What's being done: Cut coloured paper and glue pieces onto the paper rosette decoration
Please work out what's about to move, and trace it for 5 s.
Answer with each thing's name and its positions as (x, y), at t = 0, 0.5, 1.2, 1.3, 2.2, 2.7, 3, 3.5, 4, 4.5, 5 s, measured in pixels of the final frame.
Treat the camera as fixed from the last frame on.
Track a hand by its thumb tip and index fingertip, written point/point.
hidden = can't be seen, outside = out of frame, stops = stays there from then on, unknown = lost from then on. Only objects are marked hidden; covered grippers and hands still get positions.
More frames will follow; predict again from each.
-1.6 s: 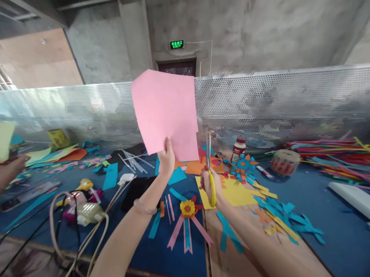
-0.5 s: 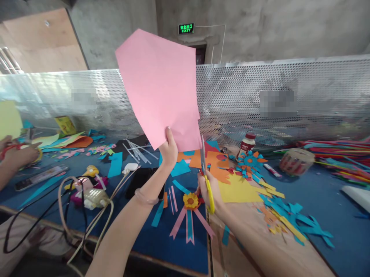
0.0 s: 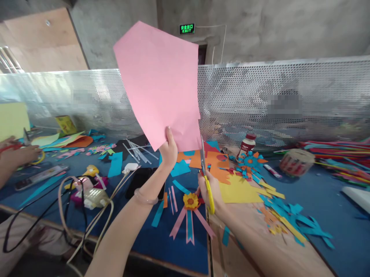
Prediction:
large pink paper sheet: (162, 88) (162, 86) (163, 84) (163, 84) (165, 85) (169, 87) (170, 86) (165, 84) (164, 80) (150, 76) (139, 72)
left hand: (169, 129)/(164, 123) (170, 129)/(164, 122) (171, 130)/(164, 123) (170, 130)/(164, 123) (170, 130)/(165, 123) (173, 131)/(167, 125) (173, 132)/(169, 126) (172, 131)/(167, 124) (178, 130)/(175, 127) (171, 126)/(167, 122) (167, 122)/(158, 117)

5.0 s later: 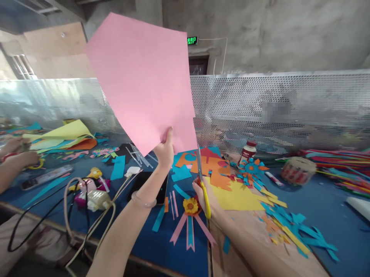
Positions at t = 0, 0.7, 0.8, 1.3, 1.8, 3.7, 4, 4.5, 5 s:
large pink paper sheet: (147, 83) (153, 84) (157, 84) (162, 87) (173, 88) (192, 108) (190, 115) (190, 128) (196, 131)
scissors with yellow and red handles: (201, 180) (203, 181) (203, 181) (205, 180) (207, 180) hidden (211, 178) stops
left hand: (170, 128)/(162, 123) (174, 130)/(166, 124) (176, 131)/(169, 125) (178, 132)/(173, 126) (184, 135)/(179, 130) (192, 142)/(189, 140) (190, 141)/(186, 137) (188, 140)/(184, 133) (190, 140)/(182, 132)

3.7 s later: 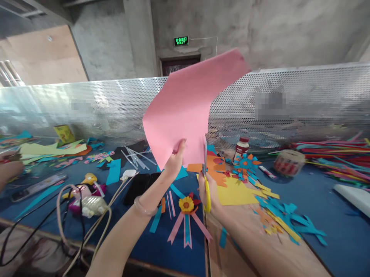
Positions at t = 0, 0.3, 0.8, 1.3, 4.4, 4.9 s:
large pink paper sheet: (182, 108) (181, 115) (182, 128) (188, 130) (196, 127) (201, 136)
scissors with yellow and red handles: hidden (205, 176) (205, 175) (204, 175) hidden (244, 195)
left hand: (184, 141)/(182, 140) (181, 140)/(178, 137) (180, 140)/(176, 133) (182, 140)/(174, 132) (184, 144)/(183, 140) (192, 147)/(191, 144)

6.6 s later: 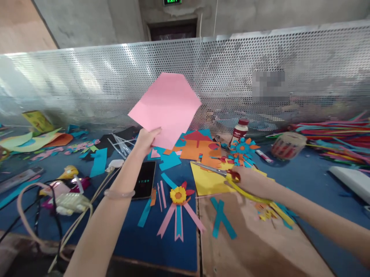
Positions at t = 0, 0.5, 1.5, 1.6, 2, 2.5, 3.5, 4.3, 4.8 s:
large pink paper sheet: (166, 109) (159, 112) (151, 107) (151, 107) (154, 105) (155, 105) (170, 137) (154, 135) (155, 135)
scissors with yellow and red handles: (230, 176) (219, 169) stops
thin pink paper sliver: hidden hidden (166, 180) (155, 187) (155, 179) (162, 165) hidden hidden (163, 194)
left hand: (164, 128)/(162, 123) (159, 126)/(157, 122) (153, 121)/(150, 116) (151, 120)/(149, 115) (150, 117)/(146, 111) (154, 118)/(149, 112) (168, 153)/(166, 149) (155, 148)/(156, 147) (156, 148)/(156, 145)
right hand: (228, 180)/(234, 180) (221, 173)/(221, 168) (167, 181)/(174, 183) (157, 186)/(165, 185) (156, 179)/(158, 179) (165, 166)/(166, 169) (219, 177)/(216, 178) (171, 179)/(175, 175) (172, 176)/(174, 167)

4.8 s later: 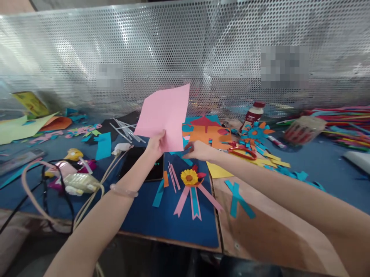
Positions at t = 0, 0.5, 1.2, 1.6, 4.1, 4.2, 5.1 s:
large pink paper sheet: (165, 116) (169, 122) (175, 129) (178, 129) (182, 130) stops
scissors with yellow and red handles: (234, 152) (234, 152) (234, 152) (234, 152) hidden (265, 132) (262, 138)
blue paper strip: (186, 160) (186, 160) (186, 160) (186, 160) (186, 160) (186, 160) (194, 162)
right hand: (183, 159)/(185, 151) (217, 163)/(213, 163) (234, 164)/(230, 158) (233, 165)/(229, 159) unknown

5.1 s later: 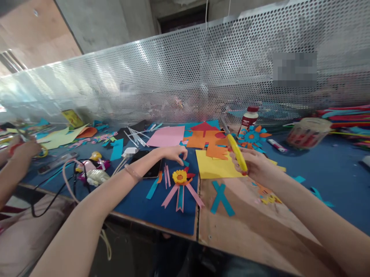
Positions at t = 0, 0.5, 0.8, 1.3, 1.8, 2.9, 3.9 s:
scissors with yellow and red handles: (231, 142) (250, 144) (251, 144) (244, 146) (246, 146) (245, 148) (241, 151)
blue paper strip: (186, 164) (212, 182) (222, 201) stops
left hand: (185, 167)/(184, 163) (206, 178)/(211, 176) (224, 192)/(231, 192) (141, 235)/(148, 210) (160, 197)/(168, 185) (186, 155)/(184, 148) (180, 153)/(178, 154)
right hand: (235, 155)/(236, 152) (243, 149)/(242, 149) (243, 148)/(242, 152) (236, 154)/(237, 155) (238, 153)/(235, 154) (238, 150)/(239, 158) (232, 154)/(233, 160)

